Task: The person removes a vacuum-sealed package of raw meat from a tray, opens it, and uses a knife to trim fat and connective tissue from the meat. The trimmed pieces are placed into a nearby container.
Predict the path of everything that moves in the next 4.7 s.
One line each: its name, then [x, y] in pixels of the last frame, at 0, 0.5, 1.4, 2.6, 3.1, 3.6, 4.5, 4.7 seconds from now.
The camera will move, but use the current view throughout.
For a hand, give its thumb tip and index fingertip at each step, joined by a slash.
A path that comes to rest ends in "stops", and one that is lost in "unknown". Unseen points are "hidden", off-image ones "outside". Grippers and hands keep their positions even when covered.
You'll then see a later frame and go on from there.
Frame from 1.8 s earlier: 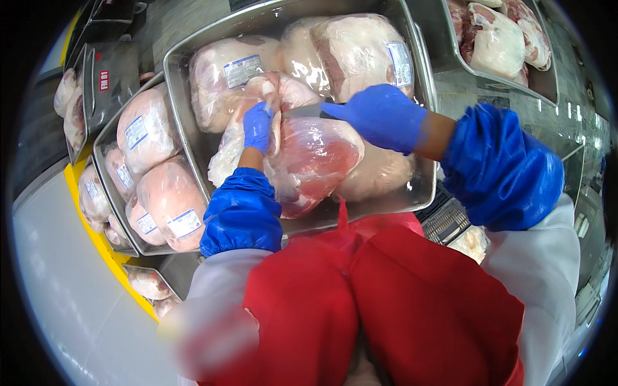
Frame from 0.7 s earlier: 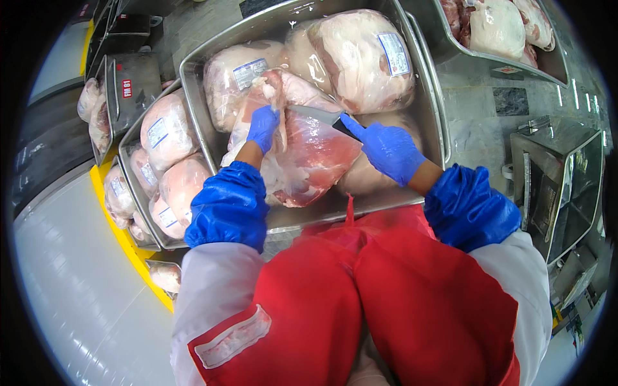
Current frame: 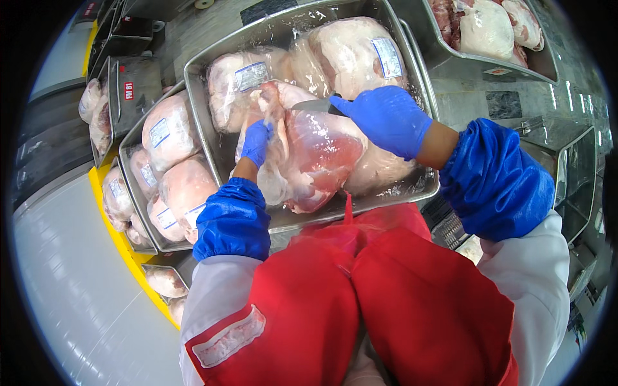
black-handled knife: [326, 106] [340, 123] [372, 122] [266, 107] [256, 113] [258, 114] [343, 151] [331, 148]
large red cut of raw meat: [307, 145] [302, 142] [309, 149] [301, 153] [291, 164] [290, 165] [294, 142] [297, 140]
clear plastic meat wrapper: [268, 159] [272, 144] [275, 169] [279, 174] [278, 200] [285, 214] [256, 182] [260, 184]
left hand: [267, 124]/[274, 123] [282, 107]/[273, 86] [280, 133]/[273, 121] [289, 142]/[285, 138] [286, 183]/[276, 186] [287, 200]/[282, 203] [276, 164]/[273, 162] [271, 159]/[268, 156]
right hand: [364, 118]/[339, 100] [365, 158]/[359, 123] [408, 158]/[397, 122] [294, 127]/[296, 112] [279, 136]/[282, 116] [276, 138]/[281, 116] [377, 176]/[370, 155] [366, 176]/[347, 149]

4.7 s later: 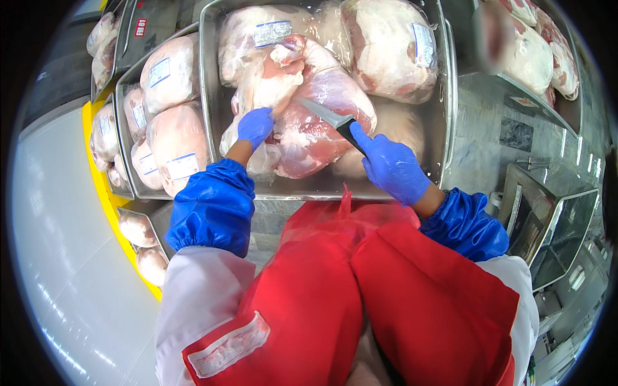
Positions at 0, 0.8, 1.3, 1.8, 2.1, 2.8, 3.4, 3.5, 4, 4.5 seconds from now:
black-handled knife: [340, 122] [315, 105] [303, 120] [291, 127] [294, 127] [286, 185] [318, 151] [317, 150] [283, 135] [260, 138]
large red cut of raw meat: [303, 106] [295, 118] [276, 119] [277, 118] [278, 126] [282, 112] [289, 103] [288, 100] stops
clear plastic meat wrapper: [253, 143] [264, 168] [261, 178] [264, 179] [260, 186] [267, 178] [277, 160] [276, 159] stops
left hand: [271, 119]/[269, 116] [273, 142]/[275, 140] [244, 149]/[249, 144] [249, 139]/[254, 144] [246, 146]/[244, 143] [266, 158]/[268, 148] [276, 118]/[273, 112] [276, 115]/[274, 112] [274, 121]/[275, 118] [272, 127]/[275, 121]
right hand: [369, 161]/[357, 128] [360, 107]/[326, 98] [339, 133]/[316, 117] [318, 166]/[312, 129] [318, 161]/[311, 125] [315, 217]/[300, 185] [358, 177]/[336, 151] [356, 175]/[335, 149] [315, 152]/[298, 134] [278, 160]/[275, 141]

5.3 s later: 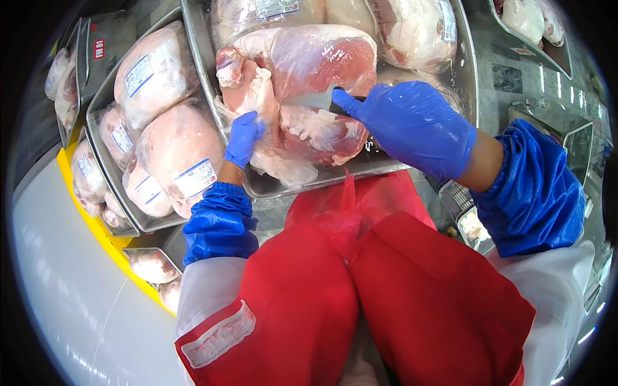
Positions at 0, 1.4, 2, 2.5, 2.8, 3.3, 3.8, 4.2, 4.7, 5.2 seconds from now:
black-handled knife: [326, 100] [347, 81] [263, 23] [252, 25] [254, 24] [263, 24] [263, 21] [384, 71] [417, 115] [413, 142]
large red cut of raw meat: [299, 92] [295, 88] [293, 84] [290, 93] [290, 96] [297, 96] [294, 95] [310, 77] stops
clear plastic meat wrapper: [276, 158] [280, 157] [284, 155] [276, 154] [275, 165] [282, 167] [279, 177] [295, 165] [314, 153] [286, 144]
left hand: [256, 123]/[256, 112] [267, 118]/[267, 110] [291, 114]/[286, 117] [294, 139]/[289, 138] [293, 168]/[291, 167] [300, 176]/[298, 173] [255, 197]/[245, 189] [339, 158]/[321, 148] [334, 124]/[344, 129] [215, 126]/[217, 111]
right hand: [372, 117]/[355, 94] [393, 118]/[363, 90] [262, 81]/[255, 71] [257, 78]/[251, 72] [257, 79]/[252, 73] [264, 79]/[261, 71] [264, 71]/[268, 64] [390, 131]/[388, 125] [428, 166]/[424, 160] [439, 180]/[434, 177]

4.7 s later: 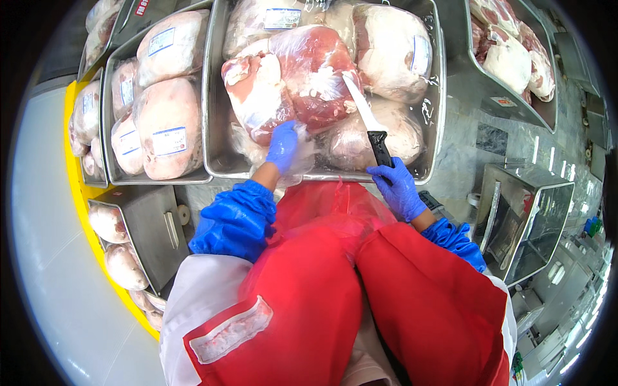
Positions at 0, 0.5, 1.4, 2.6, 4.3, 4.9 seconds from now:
black-handled knife: [373, 127] [364, 152] [327, 216] hidden [324, 173] [308, 144]
large red cut of raw meat: [292, 83] [292, 83] [292, 83] [292, 83] [310, 90] [302, 87]
clear plastic meat wrapper: [276, 152] [252, 133] [285, 159] [449, 283] hidden hidden
left hand: [299, 127]/[306, 133] [199, 92]/[206, 82] [269, 159]/[275, 143] [470, 268]/[486, 256] [272, 56]/[275, 47] [266, 57]/[268, 46]
right hand: [376, 179]/[373, 171] [387, 194]/[381, 190] [331, 246]/[323, 232] [430, 305]/[430, 303] [330, 221]/[337, 190] [313, 181]/[317, 154]

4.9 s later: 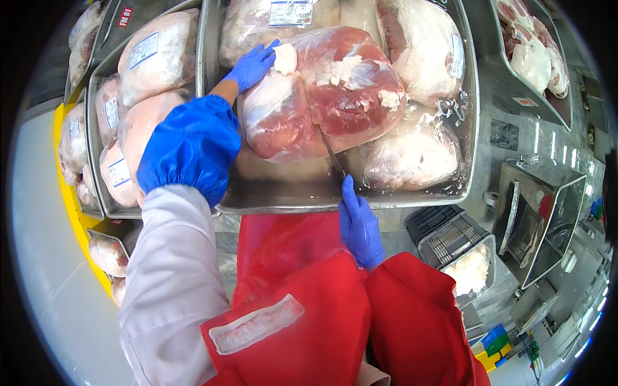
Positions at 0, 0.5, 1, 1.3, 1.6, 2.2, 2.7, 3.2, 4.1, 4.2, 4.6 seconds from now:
black-handled knife: [337, 166] [350, 162] [363, 204] [362, 200] [357, 193] [369, 124] [380, 147] [378, 180] [383, 166] [370, 170] [352, 163]
large red cut of raw meat: [319, 93] [312, 94] [312, 96] [313, 90] [314, 89] [296, 67] [312, 79] [323, 84] [329, 90] [330, 86] [331, 92]
left hand: [274, 58]/[275, 45] [302, 166]/[301, 143] [290, 155]/[264, 131] [264, 145]/[285, 129] [259, 141]/[277, 129] [264, 108]/[270, 112] [295, 64]/[293, 40] [284, 87]/[278, 59] [288, 96]/[272, 67] [288, 98]/[275, 66] [288, 94]/[270, 62]
right hand: [344, 210]/[350, 179] [362, 210]/[369, 176] [368, 248]/[377, 220] [369, 241]/[377, 217] [363, 235]/[370, 208] [380, 199]/[393, 144] [398, 210]/[406, 161] [393, 246]/[400, 196] [411, 228]/[404, 176] [388, 233]/[387, 187] [355, 218]/[366, 181]

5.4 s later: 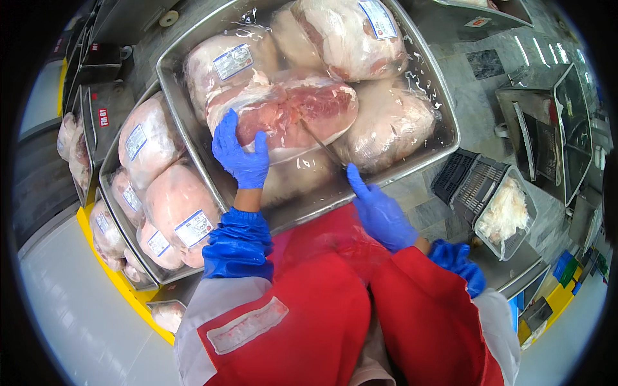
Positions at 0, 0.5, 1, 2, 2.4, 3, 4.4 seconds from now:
black-handled knife: [334, 157] [323, 147] [349, 157] [318, 143] [335, 140] [320, 133] [337, 146]
left hand: [265, 129]/[235, 112] [269, 133]/[237, 113] [271, 135]/[239, 116] [273, 138]/[240, 118] stops
right hand: [366, 204]/[357, 167] [335, 188]/[340, 153] [392, 201]/[373, 158] [337, 184]/[336, 144] [382, 181]/[353, 145] [341, 178]/[339, 146] [390, 194]/[361, 152]

